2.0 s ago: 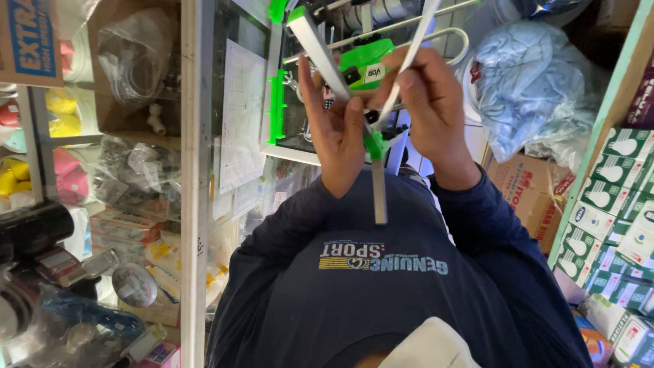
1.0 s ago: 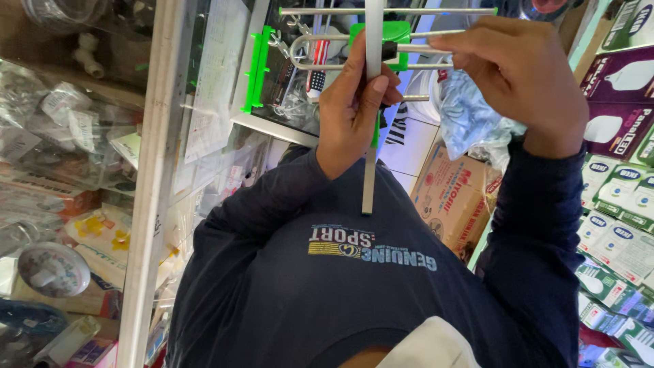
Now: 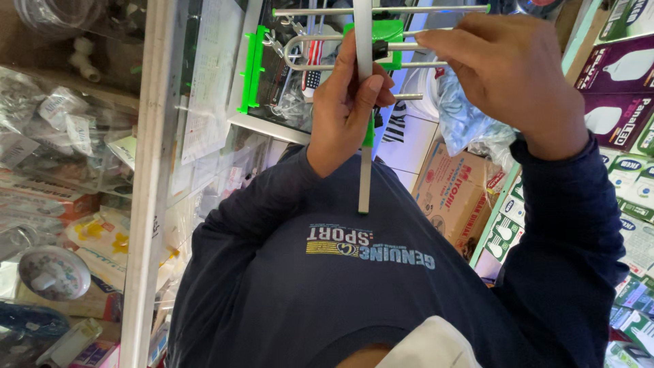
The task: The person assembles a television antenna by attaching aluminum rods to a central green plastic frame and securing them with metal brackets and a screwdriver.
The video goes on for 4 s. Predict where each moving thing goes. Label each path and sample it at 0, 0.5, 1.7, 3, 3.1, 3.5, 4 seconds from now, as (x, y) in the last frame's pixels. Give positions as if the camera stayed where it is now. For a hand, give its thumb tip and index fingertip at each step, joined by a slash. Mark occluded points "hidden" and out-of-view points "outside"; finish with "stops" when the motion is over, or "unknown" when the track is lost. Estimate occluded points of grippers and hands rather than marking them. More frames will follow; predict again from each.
TV antenna with green plastic fittings: (367, 70) (371, 66) (377, 64) (381, 58) (382, 59) (382, 60) (373, 61)
aluminum rod: (441, 47) (440, 63) (438, 72) (458, 59) (459, 59) stops
left hand: (376, 80)/(358, 28) (379, 80)/(360, 29) (385, 80)/(378, 33) (390, 77)/(372, 28) (392, 78)/(376, 24) (397, 79)/(376, 23) (403, 91)/(365, 34)
right hand: (440, 52)/(428, 41) (447, 74)/(431, 51) (444, 83)/(431, 50) (456, 62)/(452, 49) (457, 62)/(451, 49) (463, 62)/(451, 49) (449, 59)/(451, 47)

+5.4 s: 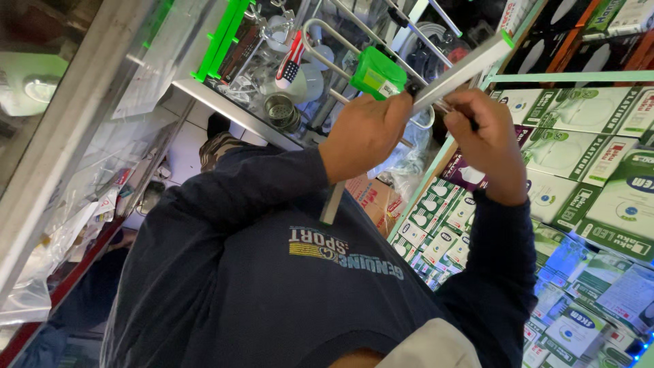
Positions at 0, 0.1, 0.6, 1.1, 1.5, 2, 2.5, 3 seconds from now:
aluminum rod: (453, 114) (448, 112) (446, 117) (445, 120) (445, 118) (444, 118) (414, 105) (407, 82)
left hand: (404, 121)/(405, 111) (403, 119)/(402, 101) (416, 127)/(410, 106) (416, 130)/(408, 108) (415, 126)/(412, 105) (413, 122)/(403, 108) (402, 128)/(398, 112) (396, 115)/(392, 100)
right hand: (450, 114)/(446, 106) (447, 115)/(448, 107) (443, 113)/(440, 112) (444, 117)/(440, 112) (446, 124)/(436, 125) (449, 126)/(447, 122) (429, 116)/(419, 113) (440, 110)/(444, 94)

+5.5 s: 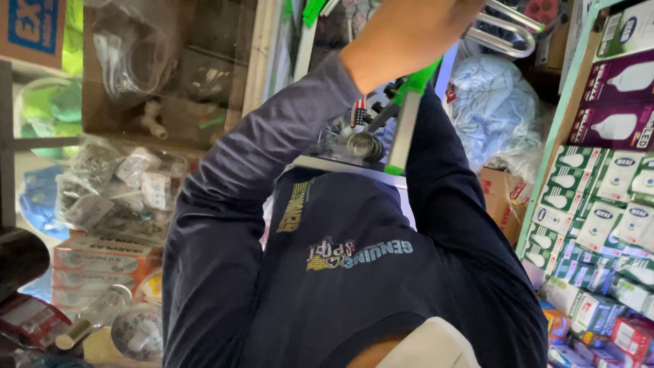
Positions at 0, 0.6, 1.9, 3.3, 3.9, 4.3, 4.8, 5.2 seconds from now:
TV antenna with green plastic fittings: (424, 46) (447, 31) (448, 92) (427, 93) (429, 95) (432, 99) (432, 103) (436, 103)
aluminum rod: (490, 8) hidden (463, 95) hidden hidden hidden hidden hidden
aluminum rod: hidden (532, 61) (501, 58) (532, 49) (547, 59) (545, 86) (538, 93) (517, 108)
left hand: (483, 1)/outside (460, 18)/(456, 4) (453, 51)/outside (459, 61)/(454, 5) (460, 65)/(459, 12) (460, 73)/(464, 21) (463, 72)/(470, 22) (468, 75)/(478, 24)
right hand: outside (523, 72)/(539, 52) (516, 76)/(502, 63) (504, 49)/(510, 38) (542, 64)/(543, 50) (553, 95)/(559, 78) (575, 119)/(565, 75) (523, 112)/(528, 95)

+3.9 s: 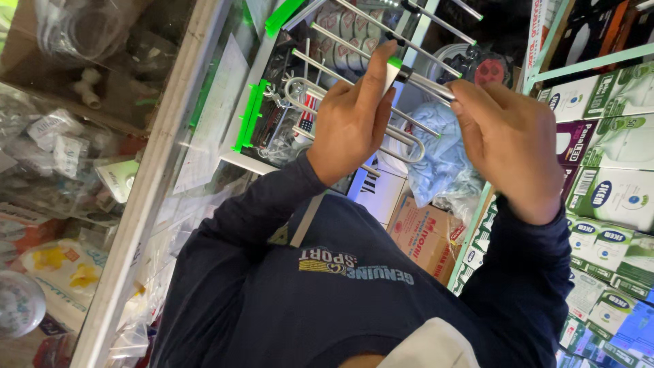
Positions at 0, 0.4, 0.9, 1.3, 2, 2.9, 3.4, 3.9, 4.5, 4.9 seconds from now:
TV antenna with green plastic fittings: (360, 107) (362, 112) (362, 115) (365, 116) (361, 114) (363, 118) (365, 117) (345, 119) (340, 109) (342, 104)
aluminum rod: (455, 99) (448, 118) (441, 122) (429, 134) (448, 126) (454, 118) (458, 118) (465, 128) (473, 144) (478, 150)
left hand: (390, 90)/(385, 40) (390, 97)/(389, 49) (392, 97)/(393, 51) (396, 100)/(398, 54) (393, 99)/(393, 55) (401, 108)/(402, 62) (406, 117)/(392, 66) (415, 130)/(406, 123) (411, 143)/(414, 125) (411, 147)/(412, 129)
right hand: (451, 102)/(452, 91) (454, 127)/(458, 113) (467, 148)/(460, 110) (433, 139)/(437, 124) (444, 128)/(449, 112) (449, 119)/(449, 108) (450, 121)/(454, 107) (460, 126)/(461, 115) (469, 140)/(459, 132) (458, 141)/(464, 134)

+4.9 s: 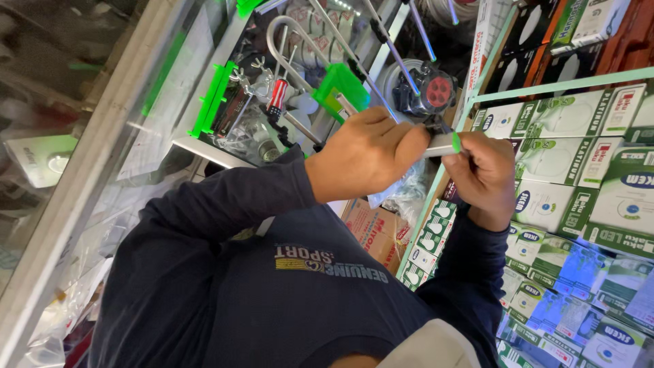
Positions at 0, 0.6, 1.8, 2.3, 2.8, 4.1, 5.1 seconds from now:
TV antenna with green plastic fittings: (345, 98) (337, 111) (342, 109) (362, 107) (373, 111) (366, 116) (367, 118)
aluminum rod: (460, 158) (445, 139) (506, 127) (455, 96) (464, 98) (361, 39) (360, 32)
left hand: (408, 150)/(416, 133) (414, 135)/(407, 124) (409, 122)/(408, 106) (396, 138)/(409, 92) (408, 125)/(413, 104) outside outside
right hand: (444, 148)/(448, 142) (440, 141)/(441, 125) (479, 154)/(485, 137) (434, 112)/(470, 79) (404, 120)/(501, 94) (394, 119)/(419, 89) (395, 122)/(413, 89)

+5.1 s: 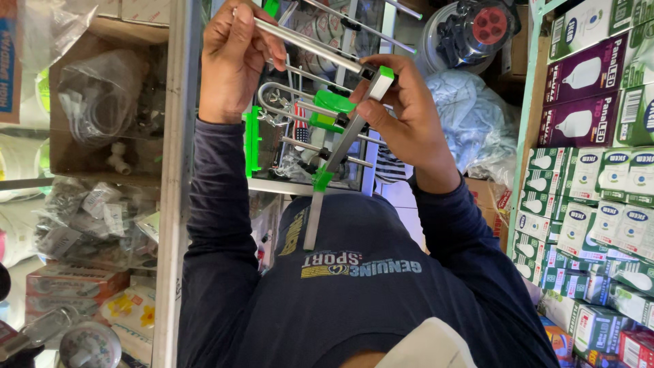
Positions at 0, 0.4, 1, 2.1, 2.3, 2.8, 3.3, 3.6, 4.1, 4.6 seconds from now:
TV antenna with green plastic fittings: (335, 112) (336, 113) (348, 113) (352, 112) (352, 110) (354, 112) (353, 112) (353, 113) (350, 114) (343, 114)
aluminum rod: (301, 42) (298, 38) (297, 44) (316, 53) (319, 56) (314, 58) (314, 61) (317, 58) (322, 59) (329, 68)
left hand: (239, 6)/(263, 25) (238, 2)/(260, 20) (238, 13)/(258, 31) (306, 36)/(289, 45) (314, 39)/(297, 56) (315, 39)/(298, 56) (316, 43)/(297, 59) (316, 41)/(290, 60) (334, 61)/(311, 63) (343, 80)/(318, 74)
right hand: (361, 103)/(368, 62) (359, 104)/(369, 62) (360, 103)/(369, 62) (362, 102)/(372, 65) (363, 102)/(372, 65) (364, 108)/(370, 71) (363, 110)/(366, 71) (363, 111)/(367, 70) (366, 112)/(381, 64) (366, 121)/(351, 122)

